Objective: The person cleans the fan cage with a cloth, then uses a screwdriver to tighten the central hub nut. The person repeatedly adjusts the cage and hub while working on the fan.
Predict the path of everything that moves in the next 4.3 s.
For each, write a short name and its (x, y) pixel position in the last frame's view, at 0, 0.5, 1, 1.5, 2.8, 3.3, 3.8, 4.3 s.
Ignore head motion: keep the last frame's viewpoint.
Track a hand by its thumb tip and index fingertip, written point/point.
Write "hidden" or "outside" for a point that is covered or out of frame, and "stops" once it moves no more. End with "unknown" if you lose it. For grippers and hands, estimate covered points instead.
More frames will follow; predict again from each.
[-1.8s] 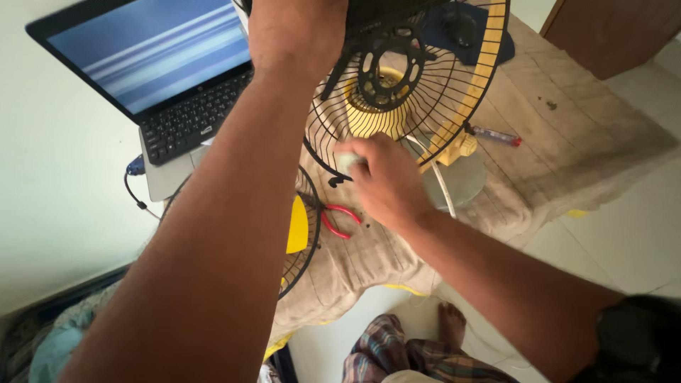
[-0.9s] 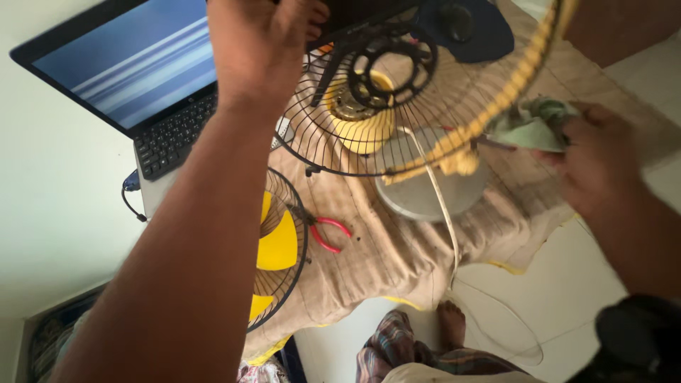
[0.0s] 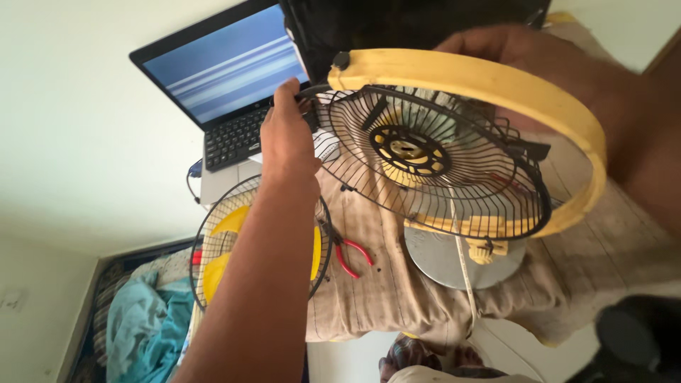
black wire fan cage with yellow frame and grey base: (431, 160) (392, 155) (376, 163) (364, 170) (370, 176) (354, 186) (344, 181) (336, 182)
green cleaning cloth: (447, 112) (421, 92) (376, 81) (402, 146) (396, 141) (377, 119) (408, 169) (414, 236)
left hand: (283, 79)/(301, 96) outside (320, 80)/(335, 61) (293, 77)/(328, 49) (309, 72)/(339, 63) (278, 90)/(320, 70) (250, 104)/(290, 76) (255, 98)/(295, 78)
right hand: (440, 73)/(416, 73) (400, 86)/(375, 57) (351, 37)/(338, 21) (404, 149)/(387, 125) (398, 171)/(381, 135) (372, 115)/(370, 96) (399, 143)/(398, 128) (385, 189)/(375, 184)

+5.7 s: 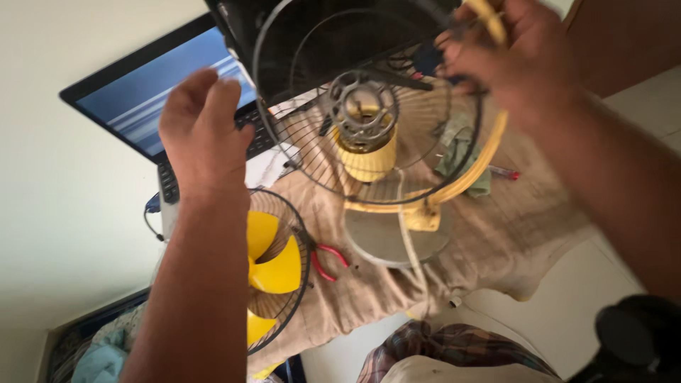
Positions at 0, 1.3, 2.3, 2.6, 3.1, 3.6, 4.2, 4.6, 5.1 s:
black wire fan cage with yellow frame and grey base: (372, 112) (362, 136) (355, 132) (356, 135) (358, 131) (363, 133) (357, 155) (360, 150) (357, 140)
yellow fan motor with shaft: (366, 144) (366, 144) (366, 144) (366, 144) (366, 144) (365, 138) (364, 159) stops
left hand: (231, 92)/(223, 82) (325, 187)/(326, 205) (279, 180)/(323, 166) (278, 181)/(333, 166) (258, 165)/(299, 154) (381, 156)/(380, 142) (354, 174)/(347, 164) (336, 171)/(345, 168) (284, 190)/(313, 176)
right hand: (452, 53)/(457, 18) (410, 67)/(405, 80) (367, 157)/(349, 129) (362, 145)/(356, 129) (364, 142)/(365, 125) (365, 140)/(369, 123) (369, 154)/(358, 116) (367, 158)/(359, 98) (376, 153)/(358, 105)

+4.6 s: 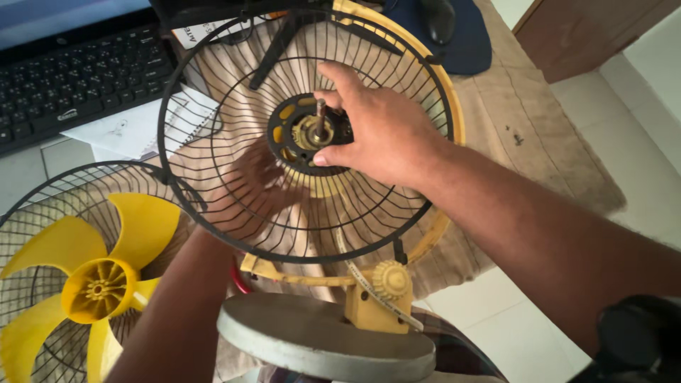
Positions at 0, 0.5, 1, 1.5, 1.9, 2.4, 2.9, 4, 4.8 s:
black wire fan cage with yellow frame and grey base: (309, 138) (314, 136) (299, 135) (307, 141) (309, 141) (328, 142) (342, 141) (321, 136) (328, 133)
left hand: (268, 155)/(281, 148) (172, 203)/(231, 180) (226, 220)/(245, 191) (227, 222)/(253, 199) (228, 218)/(256, 198) (226, 191)/(257, 183) (226, 148)/(258, 157) (205, 147)/(245, 151) (207, 145)/(249, 153)
right hand: (322, 162)/(328, 66) (335, 157)/(324, 76) (371, 164)/(362, 117) (401, 257)/(393, 227) (395, 266)/(396, 228) (399, 292)/(395, 248) (389, 344)/(371, 281) (318, 108)/(343, 99) (321, 102)/(336, 94)

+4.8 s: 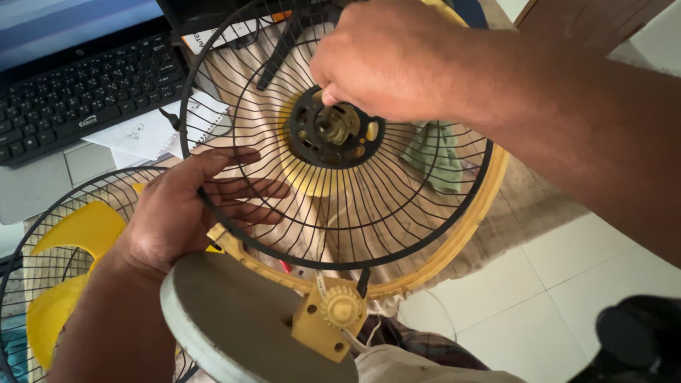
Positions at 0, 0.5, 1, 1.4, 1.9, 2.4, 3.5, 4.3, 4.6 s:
black wire fan cage with yellow frame and grey base: (335, 134) (336, 147) (346, 142) (349, 141) (352, 143) (345, 147) (329, 147) (329, 129) (325, 130)
left hand: (217, 154)/(259, 157) (226, 153)/(262, 160) (235, 142)/(266, 151) (223, 165)/(263, 137) (251, 112)/(259, 137) (242, 105)/(243, 138) (223, 93)/(216, 118) (201, 114)/(204, 145) (192, 119)/(203, 151)
right hand: (327, 104)/(342, 94) (344, 110)/(347, 81) (449, 105)/(459, 54) (483, 150)/(492, 102) (469, 185)/(495, 132) (461, 199)/(479, 147) (426, 223)/(426, 196) (362, 173)/(383, 145) (352, 181)/(369, 159)

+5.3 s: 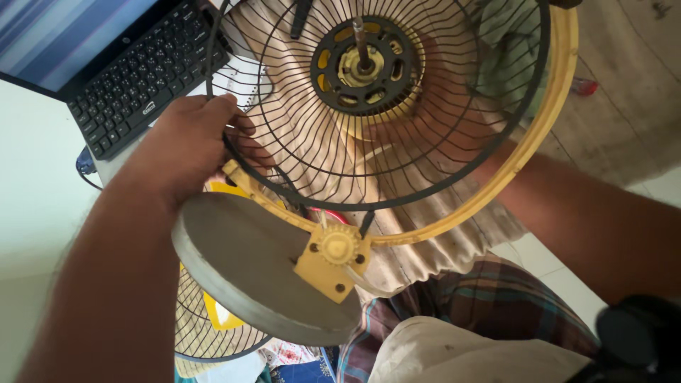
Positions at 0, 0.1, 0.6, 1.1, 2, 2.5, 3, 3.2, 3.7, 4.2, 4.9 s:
black wire fan cage with yellow frame and grey base: (368, 74) (367, 77) (373, 79) (383, 83) (366, 79) (365, 80) (364, 81) (365, 79) (374, 69) (379, 74) (377, 77)
yellow fan motor with shaft: (368, 85) (366, 88) (369, 93) (362, 92) (365, 92) (365, 91) (365, 91) (366, 89) (372, 81) (381, 89) (370, 110)
left hand: (230, 109)/(249, 133) (230, 111)/(249, 137) (240, 109)/(259, 133) (245, 116)/(264, 140) (232, 108)/(252, 131) (230, 107)/(249, 134) (232, 106)/(248, 132) (231, 101)/(248, 131) (234, 88)/(251, 121) (241, 89)/(255, 121) (240, 84)/(256, 116)
right hand: (414, 135)/(433, 111) (414, 136)/(433, 112) (416, 137)/(432, 116) (419, 136)/(432, 118) (423, 133)/(431, 120) (427, 130)/(433, 120) (429, 128)/(433, 120) (430, 127)/(433, 120) (434, 122)/(434, 118) (464, 120)/(460, 117) (407, 93)/(388, 45)

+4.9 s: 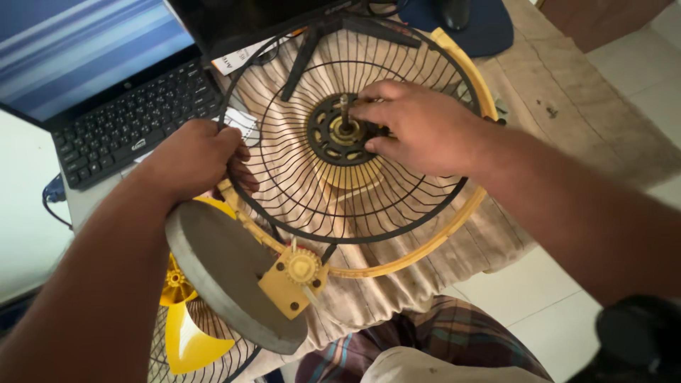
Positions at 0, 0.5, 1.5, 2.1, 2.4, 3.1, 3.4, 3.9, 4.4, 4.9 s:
left hand: (235, 133)/(244, 160) (239, 136)/(246, 163) (241, 127)/(227, 140) (380, 187)/(317, 128) (384, 192)/(317, 132) (382, 194)/(326, 135) (386, 188)/(328, 133) (386, 192)/(328, 134) stops
right hand: (370, 146)/(355, 112) (372, 158)/(360, 128) (375, 159)/(360, 131) (367, 166)/(354, 136) (364, 167)/(350, 134) (362, 169)/(351, 137) (362, 169)/(351, 137) (363, 169)/(352, 136) (367, 165)/(355, 134) (386, 169)/(374, 130)

